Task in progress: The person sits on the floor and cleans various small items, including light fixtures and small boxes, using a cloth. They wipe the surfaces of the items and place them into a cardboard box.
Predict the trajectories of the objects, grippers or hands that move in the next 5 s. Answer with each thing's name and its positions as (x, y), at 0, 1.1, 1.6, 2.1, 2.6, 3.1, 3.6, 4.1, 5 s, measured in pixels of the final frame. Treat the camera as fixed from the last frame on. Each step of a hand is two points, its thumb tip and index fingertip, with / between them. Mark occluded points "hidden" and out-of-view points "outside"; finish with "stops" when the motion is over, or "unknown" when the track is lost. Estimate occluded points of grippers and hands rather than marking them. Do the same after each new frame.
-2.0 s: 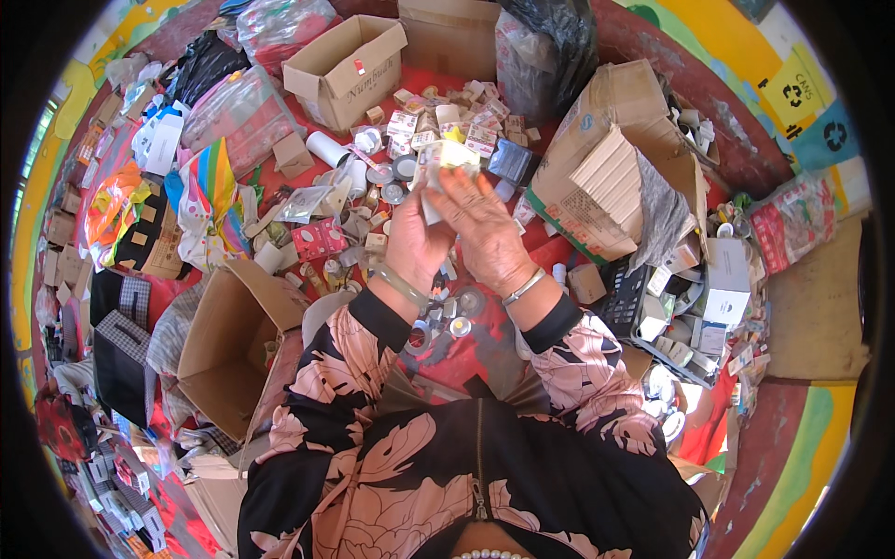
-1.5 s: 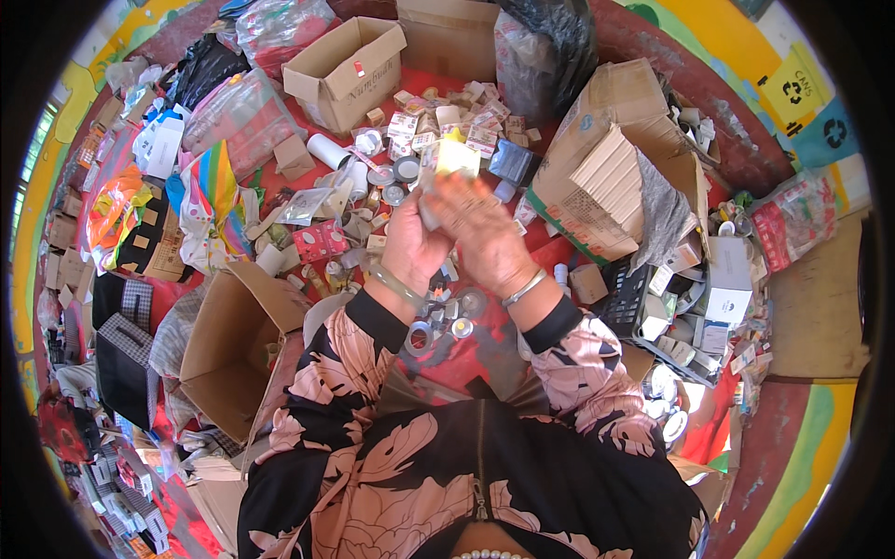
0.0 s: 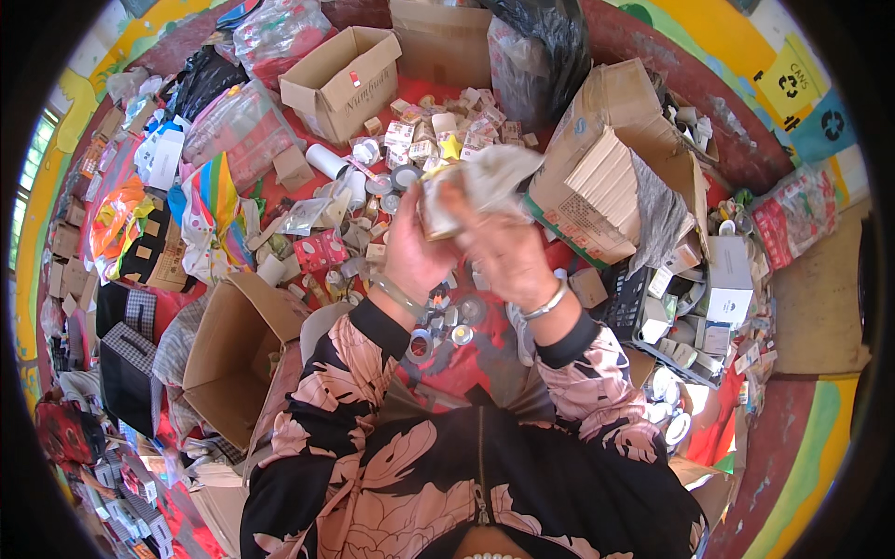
small yellow and white printed box: (442, 205) (468, 210) (470, 205) (464, 202) (464, 208) (460, 206) (463, 201) (426, 195) (478, 213)
white wipe: (496, 179) (501, 184) (497, 186) (652, 108) (615, 150) stops
gray cloth: (657, 214) (657, 214) (657, 214) (657, 214) (657, 214) (689, 183) (786, 282) (546, 266) (523, 244)
left hand: (408, 183)/(456, 172) (483, 241)/(468, 183) (485, 241)/(454, 167) (468, 227)/(439, 170) (466, 231)/(445, 178) (463, 228)/(438, 177) (467, 221)/(440, 171) (441, 234)/(402, 161) (489, 249)/(460, 182)
right hand: (469, 230)/(457, 185) (483, 213)/(488, 168) (514, 191)/(497, 180) (646, 112)/(654, 105) (669, 190)/(686, 202) (718, 159)/(710, 154) (770, 248)/(762, 216) (574, 239)/(554, 207) (536, 205)/(510, 192)

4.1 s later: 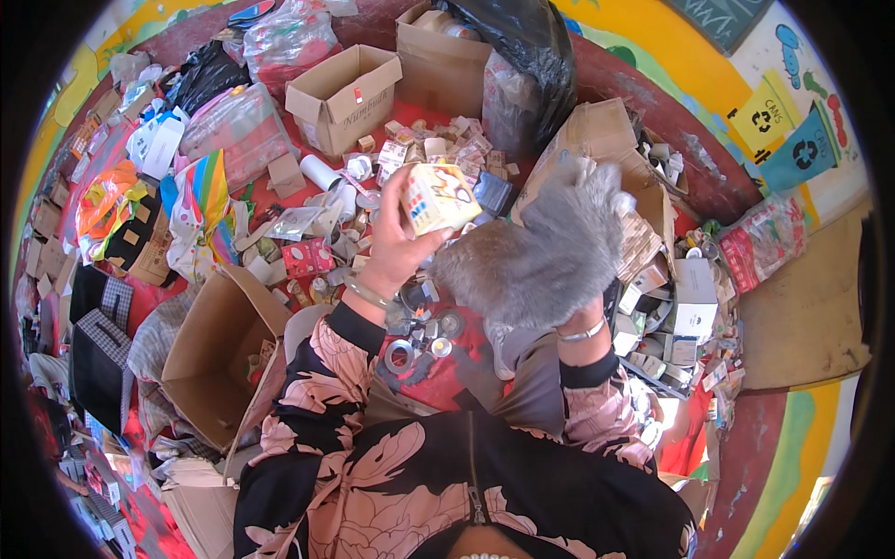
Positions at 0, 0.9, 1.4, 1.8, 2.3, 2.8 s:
small yellow and white printed box: (439, 198) (479, 219) (499, 235) (492, 227) (488, 237) (486, 220)
gray cloth: (545, 254) (516, 249) (521, 261) (527, 243) (509, 249) (521, 241)
left hand: (450, 233)/(420, 167) (487, 251)/(466, 191) (490, 261)/(491, 196) (494, 241)/(478, 191) (483, 251)/(495, 211) (493, 242)/(475, 186)
right hand: (562, 243)/(545, 217) (526, 217)/(503, 206) (537, 224)/(511, 212) (534, 224)/(512, 203) (522, 219)/(505, 212) (526, 218)/(507, 198)

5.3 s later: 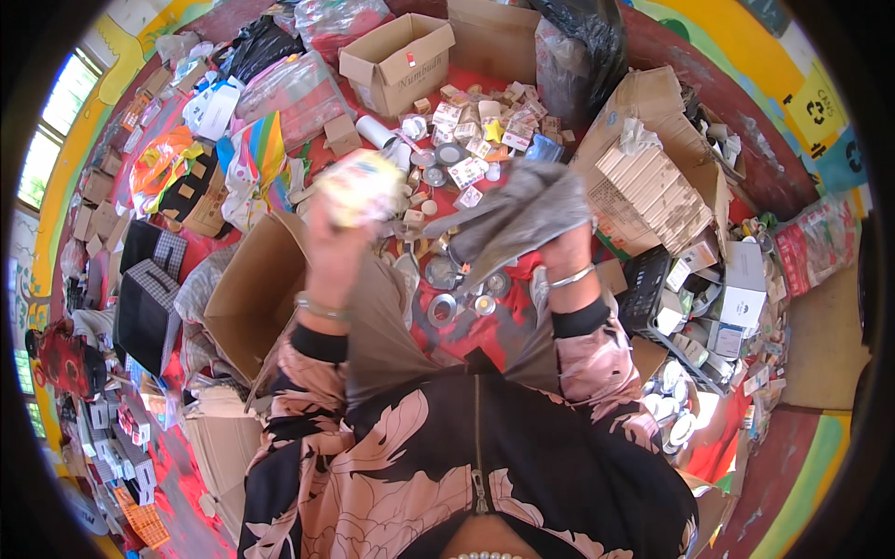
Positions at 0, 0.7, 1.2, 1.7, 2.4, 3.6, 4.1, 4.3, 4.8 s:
gray cloth: (520, 217) (629, 233) (617, 248) (613, 247) (621, 202) (566, 147) (554, 175) stops
small orange and white box with citrus picture: hidden hidden hidden hidden (573, 170) (489, 126) (533, 169) (516, 152) (518, 146)
left hand: (374, 223)/(357, 181) (276, 212)/(271, 216) (462, 204)/(454, 204) (461, 225)/(441, 222) (556, 198)/(564, 140) (489, 152)/(479, 105) (523, 194)/(528, 140) (504, 168)/(513, 127) (511, 154)/(510, 131)
right hand: (562, 175)/(536, 165) (680, 228)/(658, 196) (632, 232)/(633, 215) (622, 242)/(629, 231) (586, 171)/(606, 137) (593, 139)/(561, 124) (563, 154)/(534, 145) (544, 142)/(537, 127) (548, 148)/(536, 135)

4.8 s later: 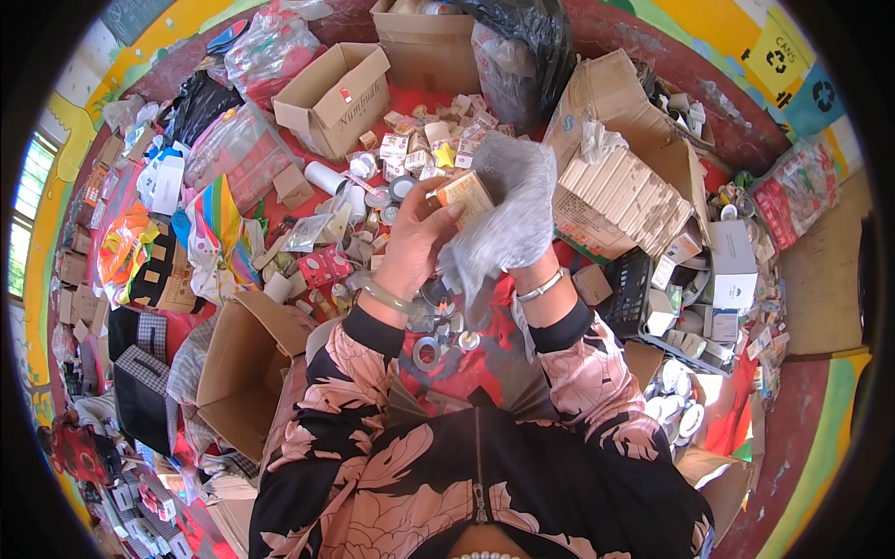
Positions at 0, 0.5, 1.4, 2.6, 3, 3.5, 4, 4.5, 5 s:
gray cloth: (510, 212) (510, 224) (502, 233) (479, 190) (457, 178) (482, 201) (456, 215) (490, 286) (492, 244)
small orange and white box with citrus picture: (466, 198) (489, 200) (477, 212) (433, 200) (443, 211) (472, 235) (481, 239) (490, 242) (479, 210)
left hand: (458, 212)/(455, 180) (490, 242)/(473, 184) (485, 241)/(459, 189) (424, 191)/(421, 175) (413, 196)/(438, 176) (452, 208)/(471, 205) (436, 202)/(458, 194) (478, 241)/(479, 212) (469, 219)/(460, 181)
right hand: (500, 191)/(485, 176) (517, 188)/(502, 180) (504, 193)/(489, 187) (512, 192)/(495, 174) (456, 224)/(456, 171) (479, 200)/(489, 190) (460, 217)/(469, 187) (506, 190)/(481, 199) (516, 184)/(494, 186)

